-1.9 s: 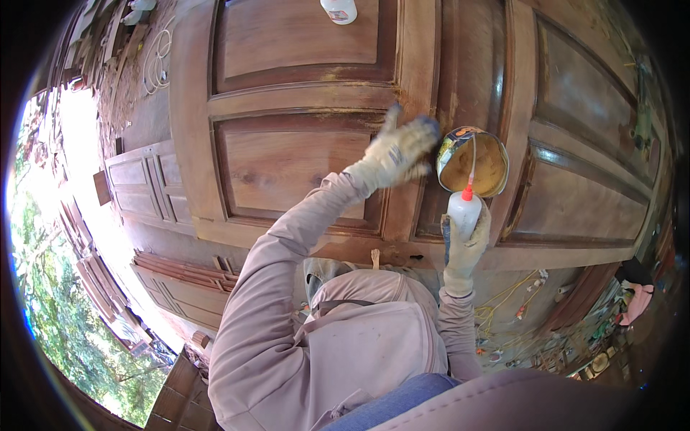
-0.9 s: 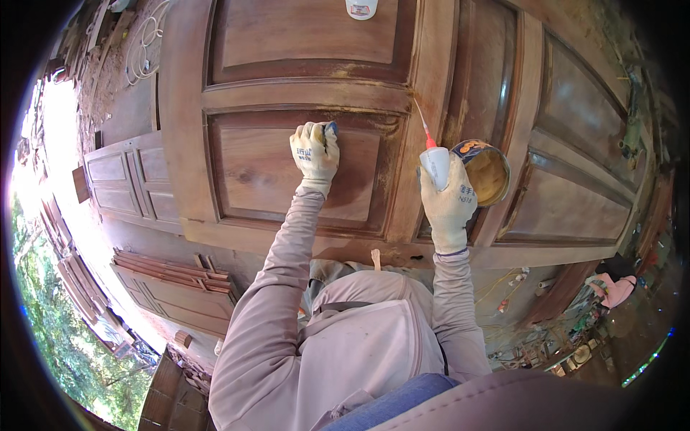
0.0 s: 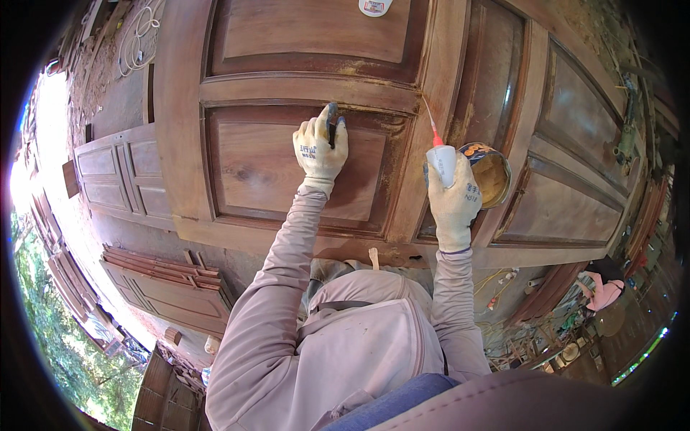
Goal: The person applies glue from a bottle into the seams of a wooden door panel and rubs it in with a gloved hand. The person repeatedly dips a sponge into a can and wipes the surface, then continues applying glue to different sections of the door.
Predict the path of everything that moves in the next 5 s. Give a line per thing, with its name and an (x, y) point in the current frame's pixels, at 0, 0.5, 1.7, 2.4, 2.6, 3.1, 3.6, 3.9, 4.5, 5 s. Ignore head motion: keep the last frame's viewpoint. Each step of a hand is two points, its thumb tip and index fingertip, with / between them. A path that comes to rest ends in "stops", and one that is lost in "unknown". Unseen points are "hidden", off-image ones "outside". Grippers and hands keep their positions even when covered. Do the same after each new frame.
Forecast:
white glue bottle with red cap and long nozzle: (442, 164) (444, 164) (444, 171) (443, 181) (444, 183) (461, 183) (450, 209) (441, 215) (459, 183) (440, 182)
open printed can of yellow-brown filler: (485, 175) (485, 175) (485, 175) (485, 175) (485, 175) (485, 175) (477, 180) (477, 179) (490, 169) (466, 169)
left hand: (341, 123)/(332, 104) (342, 124)/(332, 105) (343, 124)/(333, 106) (344, 126)/(333, 109) (344, 127)/(333, 109) (345, 121)/(337, 125) (347, 113)/(343, 118) (354, 108)/(348, 100) (296, 236)/(293, 218) (251, 288)/(250, 286)
right hand: (430, 166)/(452, 154) (431, 166)/(453, 156) (432, 173)/(452, 163) (431, 183)/(453, 171) (432, 186)/(453, 171) (448, 187)/(465, 173) (444, 207)/(464, 189) (430, 215)/(452, 197) (451, 181)/(470, 166) (428, 186)/(450, 170)

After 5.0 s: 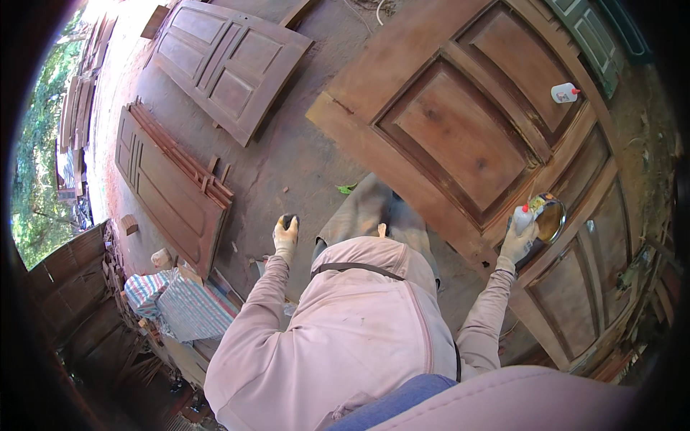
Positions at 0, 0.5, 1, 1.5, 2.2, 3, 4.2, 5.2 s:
white glue bottle with red cap and long nozzle: (522, 220) (468, 195) (419, 157) (421, 123) (415, 50) (430, 41) stops
open printed can of yellow-brown filler: (546, 218) (499, 185) (451, 144) (456, 121) (454, 112) stops
left hand: (295, 218)/(293, 216) (279, 201)/(280, 199) (249, 125)/(251, 118) (310, 76)/(305, 73) (414, 65)/(428, 46) (428, 59)/(442, 38) stops
right hand: (513, 218)/(532, 215) (456, 194)/(483, 186) (408, 157)/(434, 148) (410, 120)/(435, 120) (453, 158)/(458, 165) (361, 142)/(370, 144) (351, 144)/(354, 149) (351, 137)/(354, 138)

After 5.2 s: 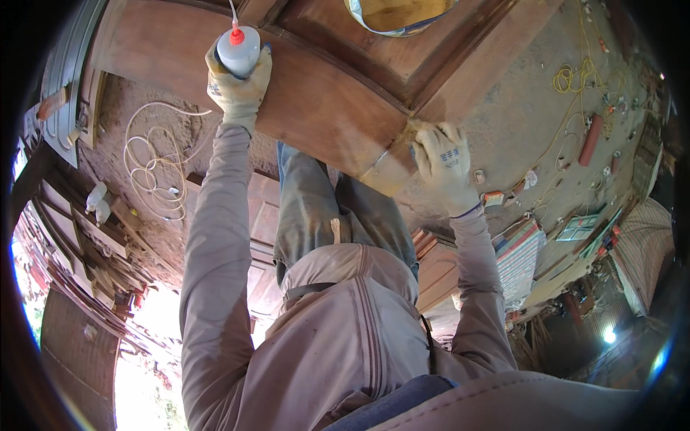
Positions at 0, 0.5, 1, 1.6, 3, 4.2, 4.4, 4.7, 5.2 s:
white glue bottle with red cap and long nozzle: (238, 51) (238, 51) (239, 50) (239, 51) (457, 200) (431, 190) stops
left hand: (270, 47)/(228, 39) (269, 48)/(229, 40) (270, 46)/(229, 39) (270, 47)/(227, 39) (410, 209)/(417, 173) (332, 128)/(336, 110) stops
right hand: (418, 145)/(422, 142) (415, 161)/(423, 157) (408, 140)/(412, 134) (411, 169)/(419, 165) (436, 199)/(470, 185) (421, 194)/(451, 172) (420, 193)/(451, 171) (420, 193)/(451, 171) (419, 197)/(448, 178)

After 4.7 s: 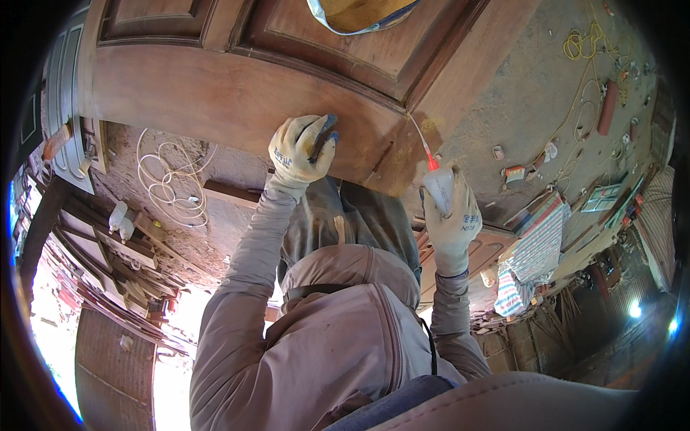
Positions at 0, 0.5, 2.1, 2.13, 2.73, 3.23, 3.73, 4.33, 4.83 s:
white glue bottle with red cap and long nozzle: (439, 189) (438, 192) (213, 114) (196, 111) (121, 64) (115, 65) stops
open printed can of yellow-brown filler: (362, 11) (362, 11) outside outside stops
left hand: (326, 136)/(327, 118) (330, 137)/(329, 117) (236, 110)/(206, 91) (218, 103)/(187, 88) (139, 50)/(111, 58) (133, 51)/(109, 61) (131, 52)/(107, 62) stops
right hand: (429, 191)/(459, 166) (427, 195)/(457, 173) (395, 15)/(409, 7) (398, 10)/(411, 3) (283, 57)/(285, 48) (221, 91)/(253, 48) (223, 90)/(261, 49) (206, 103)/(235, 55) (212, 103)/(248, 55)

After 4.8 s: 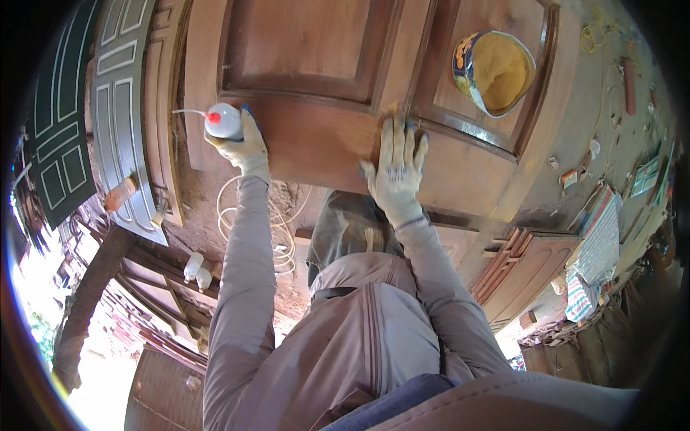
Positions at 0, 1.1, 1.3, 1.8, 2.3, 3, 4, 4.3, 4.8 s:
right hand: (358, 160)/(391, 119) (354, 153)/(381, 111) (358, 154)/(384, 115) (361, 164)/(380, 120) (373, 160)/(402, 122) (389, 137)/(410, 107) (409, 142)/(411, 129) (489, 96)/(493, 93) (460, 109)/(463, 109)

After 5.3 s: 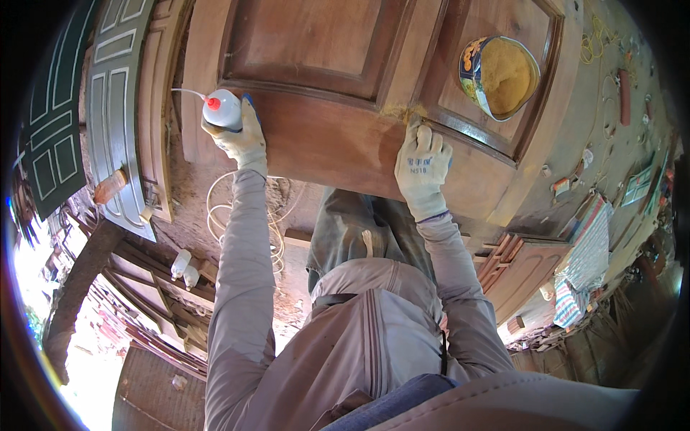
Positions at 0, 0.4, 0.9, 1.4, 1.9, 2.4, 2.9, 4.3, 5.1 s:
white glue bottle with red cap and long nozzle: (222, 110) (222, 108) (219, 109) (222, 111) (213, 100) stops
left hand: (246, 96)/(210, 103) (245, 95)/(210, 103) (244, 96)/(206, 104) (246, 97)/(209, 105) (237, 87)/(204, 95) (237, 87)/(203, 95) (233, 85)/(201, 94) (230, 87)/(197, 95) (234, 84)/(203, 91)
right hand: (403, 140)/(413, 125) (404, 138)/(419, 117) (410, 117)/(415, 116) (413, 140)/(414, 119) (424, 131)/(423, 116) (417, 127)/(413, 115) (425, 123)/(419, 113) (429, 124)/(423, 114) (428, 136)/(416, 120)

